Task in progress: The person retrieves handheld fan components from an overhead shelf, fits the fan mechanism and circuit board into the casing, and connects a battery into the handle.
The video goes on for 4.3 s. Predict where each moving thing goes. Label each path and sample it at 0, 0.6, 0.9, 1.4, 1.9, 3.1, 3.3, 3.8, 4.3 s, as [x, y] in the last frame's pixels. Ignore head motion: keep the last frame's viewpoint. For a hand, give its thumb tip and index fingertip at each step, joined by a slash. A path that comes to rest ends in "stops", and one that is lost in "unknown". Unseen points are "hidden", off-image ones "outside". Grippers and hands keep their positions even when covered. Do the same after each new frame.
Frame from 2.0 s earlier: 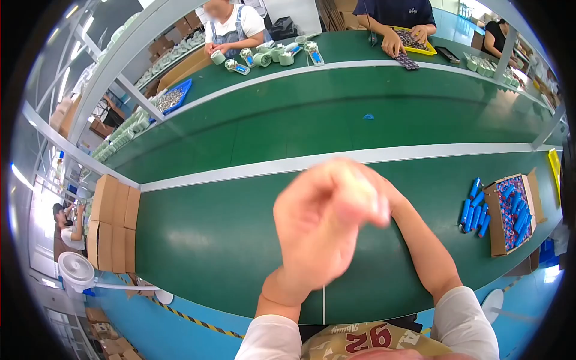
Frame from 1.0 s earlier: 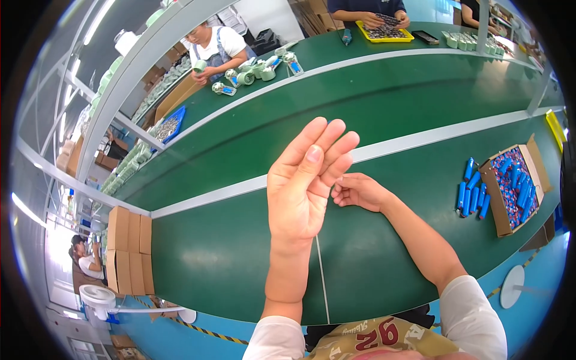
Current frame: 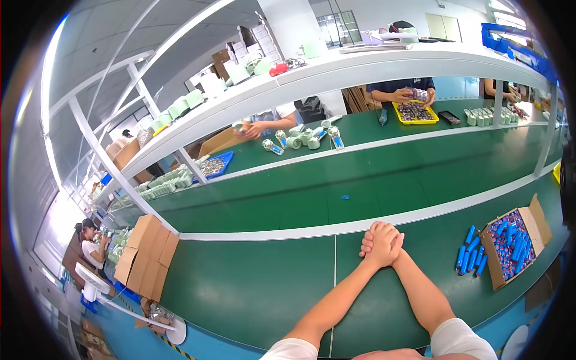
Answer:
mint green fan casing with loose wires and white square module: [396, 37] [396, 37] [396, 37] [396, 37] [401, 35] [370, 182] [372, 179] [385, 176] [383, 176]
left hand: [402, 240]/[397, 234] [394, 239]/[392, 238] [375, 237]/[362, 221] [377, 236]/[371, 231] [379, 240]/[375, 235] [365, 199]/[385, 178] [368, 194]/[382, 177] [365, 185]/[393, 179] [364, 187]/[391, 179]
right hand: [375, 228]/[373, 240] [366, 239]/[364, 241] [396, 140]/[394, 141] [412, 40]/[412, 39] [418, 34]/[405, 27] [395, 218]/[412, 212] [397, 221]/[409, 209] [396, 225]/[415, 192] [393, 229]/[403, 188]

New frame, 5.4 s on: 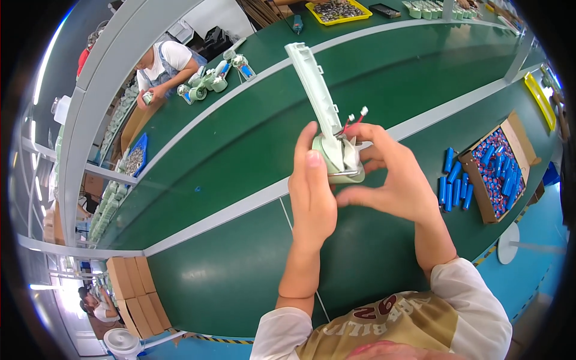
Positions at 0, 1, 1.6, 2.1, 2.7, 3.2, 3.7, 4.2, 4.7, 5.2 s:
mint green fan casing with loose wires and white square module: [328, 121] [362, 103] [356, 99] [324, 115] [350, 119] [332, 128] [343, 135] [348, 142] [349, 142] [378, 170]
left hand: [302, 154]/[314, 127] [348, 181]/[326, 139] [354, 175]/[323, 128] [297, 162]/[329, 132] [344, 175]/[333, 134] [325, 169]/[333, 142] [332, 170]/[341, 149] [340, 175]/[344, 154] [341, 172]/[346, 152] [341, 173]/[330, 137]
right hand: [341, 199]/[347, 132] [393, 182]/[355, 120] [361, 186]/[362, 119] [364, 165]/[354, 127] [368, 167]/[354, 128] [375, 157]/[354, 139] [370, 172]/[359, 151] [371, 177]/[362, 161] [369, 171]/[364, 161] [369, 171]/[364, 139]

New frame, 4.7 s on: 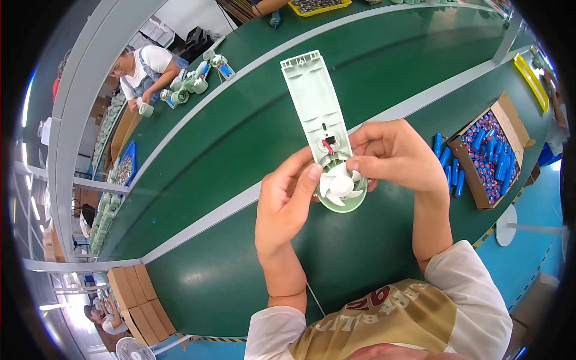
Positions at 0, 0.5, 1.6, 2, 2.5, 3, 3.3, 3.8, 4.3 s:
mint green fan casing with loose wires and white square module: [326, 134] [357, 161] [341, 177] [341, 176] [343, 176] [341, 172] [341, 170] [337, 159] [357, 161]
left hand: [318, 166]/[324, 145] [319, 167]/[305, 131] [310, 161]/[306, 155] [309, 159]/[306, 155] [308, 160]/[311, 156] [310, 159]/[310, 151] [311, 157]/[308, 145] [307, 151]/[303, 138] [317, 160]/[311, 142]
right hand: [349, 163]/[344, 152] [348, 162]/[340, 130] [342, 142]/[347, 144] [342, 142]/[347, 144] [342, 142]/[348, 145] [340, 140]/[347, 140] [338, 137]/[344, 134] [340, 133]/[341, 129] [348, 158]/[351, 135]

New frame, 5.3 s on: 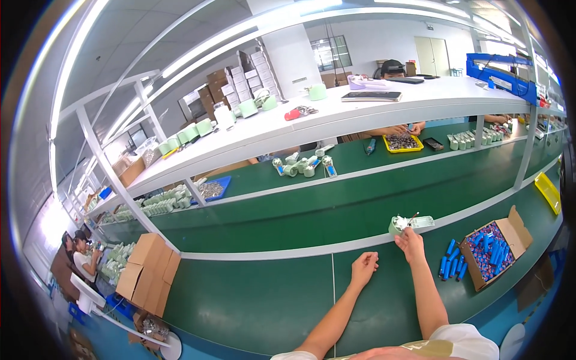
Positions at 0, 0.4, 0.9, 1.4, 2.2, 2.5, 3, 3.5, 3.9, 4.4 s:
mint green fan casing with loose wires and white square module: [409, 224] [398, 240] [390, 247] [377, 237] [390, 241] [390, 240] [391, 240] [319, 284] [294, 285] [294, 285]
mint green fan casing with purple circuit board: [317, 91] [317, 91] [317, 91] [317, 91] [317, 91] [317, 91] [327, 97] [343, 148] [349, 252] [367, 274]
left hand: [375, 254]/[377, 254] [373, 250]/[375, 249] [379, 256]/[373, 251] [364, 247]/[371, 247] [379, 250]/[379, 249] [380, 248]/[381, 248] [384, 246]/[382, 248] [306, 282]/[309, 289] [328, 286]/[335, 269] [359, 290]/[372, 278]
right hand: [406, 227]/[401, 228] [393, 248]/[390, 247] [389, 257]/[386, 257] [389, 198]/[390, 195] [268, 101]/[284, 99] [308, 88]/[316, 75] [322, 108]/[328, 91] [356, 180]/[360, 160] [356, 285]/[360, 269] [380, 312]/[386, 277]

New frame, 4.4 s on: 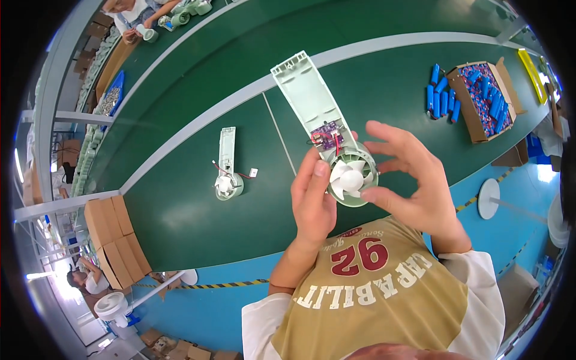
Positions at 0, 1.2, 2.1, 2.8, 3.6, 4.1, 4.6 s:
mint green fan casing with purple circuit board: [328, 134] [345, 124] [350, 129] [370, 143] [359, 146] [362, 139] [354, 135]
left hand: [320, 161]/[335, 131] [330, 148]/[336, 132] [339, 149]/[344, 136] [354, 171]/[354, 149] [348, 170]/[350, 154] [341, 157]/[345, 137] [334, 155]/[338, 136]
right hand: [366, 197]/[365, 134] [369, 184]/[371, 141] [386, 170]/[390, 131] [386, 158]/[391, 150] [386, 152]/[387, 140] [372, 136]/[354, 127] [362, 134]/[350, 139]

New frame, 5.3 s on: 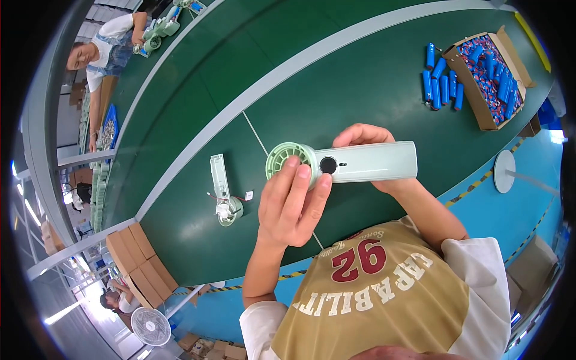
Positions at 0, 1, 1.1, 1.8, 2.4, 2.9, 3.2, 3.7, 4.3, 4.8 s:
mint green fan casing with loose wires and white square module: [223, 192] [223, 192] [223, 192] [223, 192] [223, 192] [223, 192] [223, 192] [221, 175] [242, 79] [254, 74]
mint green fan casing with purple circuit board: [338, 165] [321, 146] [323, 147] [311, 153] [293, 146] [323, 126] [308, 136] stops
left hand: [309, 179]/[326, 173] [307, 169]/[307, 155] [307, 170]/[309, 155] [285, 167]/[305, 153] [283, 165]/[293, 149] [321, 135]/[322, 139] [258, 187]/[228, 191] [231, 186]/[218, 182] [232, 92]/[251, 83] [259, 92]/[248, 84]
right hand: [365, 157]/[336, 143] [343, 141]/[336, 143] [343, 141]/[336, 144] [366, 108]/[329, 126] [370, 113]/[342, 127] [382, 116]/[374, 120] [378, 113]/[372, 116] [348, 90]/[344, 93] [339, 89]/[338, 90] [345, 81]/[342, 83]

